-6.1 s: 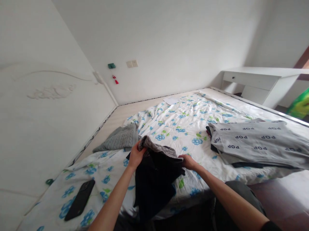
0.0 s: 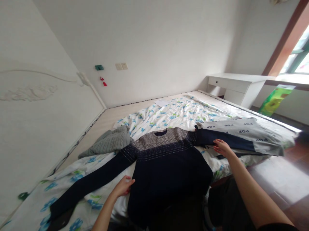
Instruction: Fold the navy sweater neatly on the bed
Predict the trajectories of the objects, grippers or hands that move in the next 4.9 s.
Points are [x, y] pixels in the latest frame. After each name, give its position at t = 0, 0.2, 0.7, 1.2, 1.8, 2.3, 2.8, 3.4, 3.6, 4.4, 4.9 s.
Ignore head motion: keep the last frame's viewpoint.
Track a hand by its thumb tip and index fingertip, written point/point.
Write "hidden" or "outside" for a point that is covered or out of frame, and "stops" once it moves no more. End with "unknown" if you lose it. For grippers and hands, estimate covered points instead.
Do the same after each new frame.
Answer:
right hand: [212, 141]/[215, 140] [220, 141]/[223, 140] [230, 134]/[232, 130] unknown

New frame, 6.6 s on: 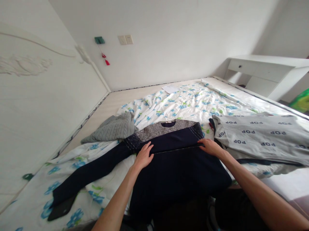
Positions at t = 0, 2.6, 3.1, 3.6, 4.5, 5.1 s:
left hand: [154, 155]/[154, 146] [141, 147]/[137, 139] [84, 175]/[83, 171] unknown
right hand: [201, 146]/[197, 143] [205, 141]/[206, 140] [198, 145]/[196, 142] [196, 144]/[194, 142] [198, 135]/[199, 135] [201, 131]/[198, 133]

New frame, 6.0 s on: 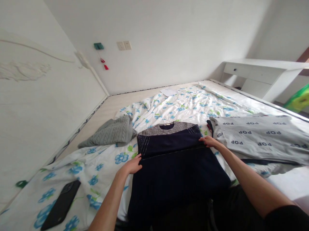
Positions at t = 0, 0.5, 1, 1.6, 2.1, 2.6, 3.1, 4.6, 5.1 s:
left hand: [140, 166]/[142, 159] [142, 166]/[144, 160] [143, 163]/[144, 164] [154, 148]/[153, 141] stops

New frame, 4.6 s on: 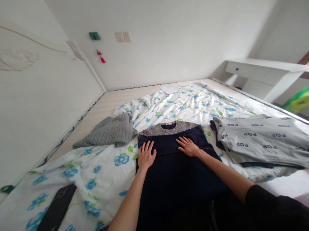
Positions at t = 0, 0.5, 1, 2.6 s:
left hand: [154, 150]/[153, 141] [154, 149]/[153, 141] [153, 150]/[150, 142] [135, 163]/[135, 164]
right hand: [178, 148]/[176, 140] [195, 142]/[194, 134] [199, 140]/[199, 134] unknown

